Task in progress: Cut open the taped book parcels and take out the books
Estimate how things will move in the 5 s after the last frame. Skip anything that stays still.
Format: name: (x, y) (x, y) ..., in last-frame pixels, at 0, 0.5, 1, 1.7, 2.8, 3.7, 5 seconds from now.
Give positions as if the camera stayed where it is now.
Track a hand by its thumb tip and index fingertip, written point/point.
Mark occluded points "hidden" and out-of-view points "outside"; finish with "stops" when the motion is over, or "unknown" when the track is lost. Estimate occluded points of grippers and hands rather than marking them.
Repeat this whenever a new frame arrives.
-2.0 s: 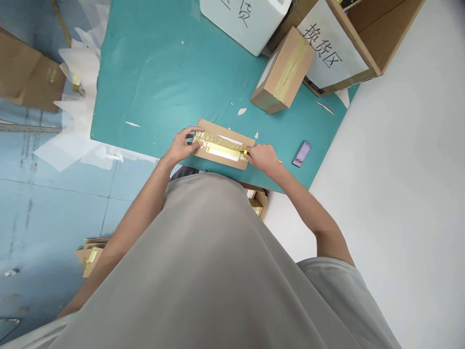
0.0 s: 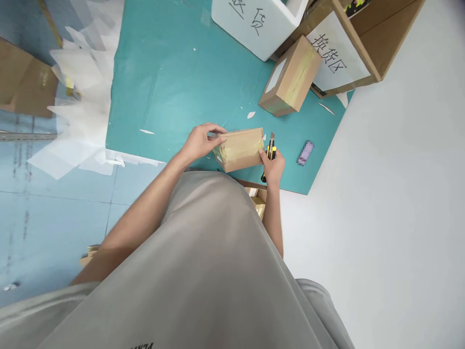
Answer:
yellow and black utility knife: (270, 156) (233, 162) (230, 170) (232, 175) (266, 168) (268, 161) (267, 164)
left hand: (225, 138)/(226, 132) (228, 138)/(227, 134) (227, 142)/(228, 138) (226, 145)/(228, 141) (242, 138)/(229, 124) stops
right hand: (257, 151)/(259, 149) (230, 162)/(233, 155) (229, 173)/(234, 164) (229, 176)/(232, 173) (266, 167)/(266, 160) (268, 160)/(268, 153) (269, 164)/(269, 156)

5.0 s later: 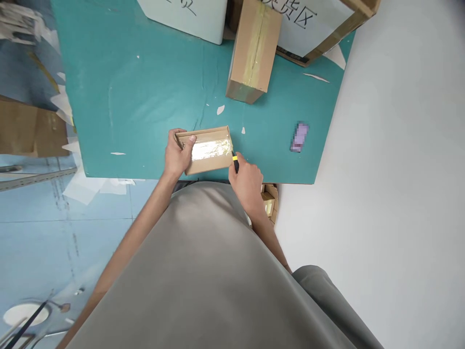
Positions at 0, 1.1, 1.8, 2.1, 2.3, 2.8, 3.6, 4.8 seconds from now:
yellow and black utility knife: (235, 163) (240, 166) (239, 174) (235, 179) (237, 180) (240, 167) (238, 172) (247, 176)
right hand: (234, 163)/(238, 153) (237, 166)/(240, 158) (234, 159)/(233, 161) (233, 157)/(227, 163) (236, 159)/(230, 164) (238, 168)/(239, 154) (231, 158)/(238, 147) (251, 156)/(248, 151)

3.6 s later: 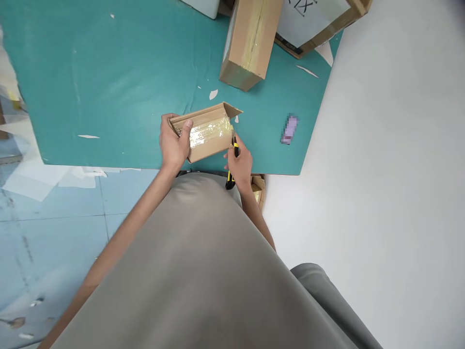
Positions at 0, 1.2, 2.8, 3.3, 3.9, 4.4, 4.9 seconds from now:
small taped cardboard box: (205, 132) (210, 135) (153, 145) (109, 131) (140, 158) (174, 137) (181, 144)
yellow and black utility knife: (234, 160) (244, 164) hidden hidden (253, 145) stops
left hand: (190, 120)/(181, 122) (192, 123)/(178, 121) (117, 124)/(125, 136) (152, 141)/(121, 105) (128, 160)/(106, 128) (141, 137)/(138, 115) (208, 157)/(219, 131)
right hand: (230, 145)/(235, 134) (250, 143)/(245, 139) unknown

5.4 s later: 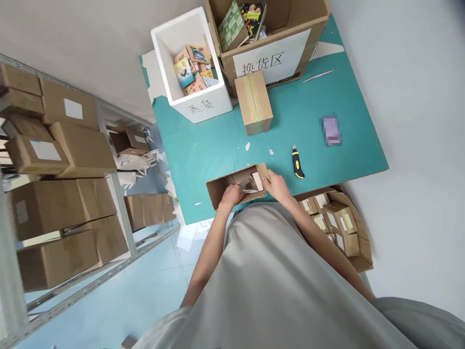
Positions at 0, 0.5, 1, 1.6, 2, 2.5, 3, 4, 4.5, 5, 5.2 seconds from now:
white packing sheet: (240, 184) (189, 190) (131, 197) hidden hidden hidden hidden hidden hidden hidden hidden
small teal and white book: (256, 181) (256, 181) (256, 181) (259, 178) (253, 179) (235, 162) (183, 36) (213, 90) (166, 123) (165, 135) (173, 133)
right hand: (265, 178)/(264, 178) (266, 178)/(268, 179) (268, 178)/(268, 171) (255, 191)/(256, 190) (251, 189)/(252, 188) (240, 172)/(245, 179) (101, 106)/(153, 105) (170, 194)/(182, 180) (144, 200)/(158, 161) (130, 222)/(97, 203) (145, 219)/(115, 199)

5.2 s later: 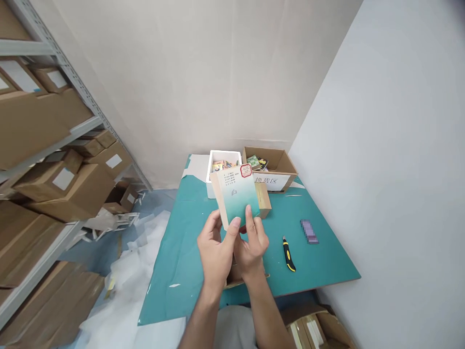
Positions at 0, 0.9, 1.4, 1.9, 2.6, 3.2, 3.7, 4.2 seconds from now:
small taped cardboard box: (234, 274) (234, 274) (234, 274) (238, 255) (236, 246) (237, 247) (252, 237) (259, 246)
small teal and white book: (237, 195) (254, 177) (222, 176) stops
left hand: (238, 217)/(233, 210) (283, 224)/(272, 213) (232, 242)/(221, 241) (228, 275)/(223, 282) (220, 268)/(218, 271) (224, 266)/(222, 262) (223, 273)/(218, 272) (253, 259)/(248, 254)
right hand: (237, 225)/(245, 205) (294, 194)/(283, 208) (255, 199)/(252, 199) (262, 277)/(258, 268) (257, 253)/(259, 253) (257, 248)/(250, 248) (265, 250)/(265, 254) unknown

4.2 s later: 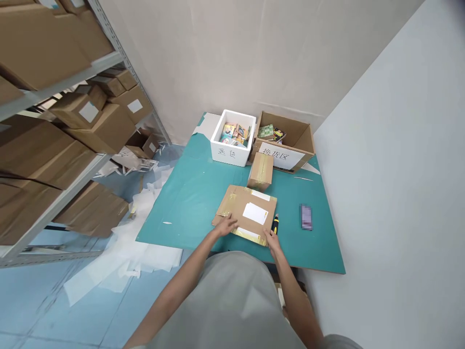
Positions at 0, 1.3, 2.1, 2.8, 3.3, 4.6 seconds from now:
small taped cardboard box: (246, 214) (241, 302) outside hidden hidden hidden
left hand: (237, 224)/(233, 219) (225, 283)/(232, 272) outside unknown

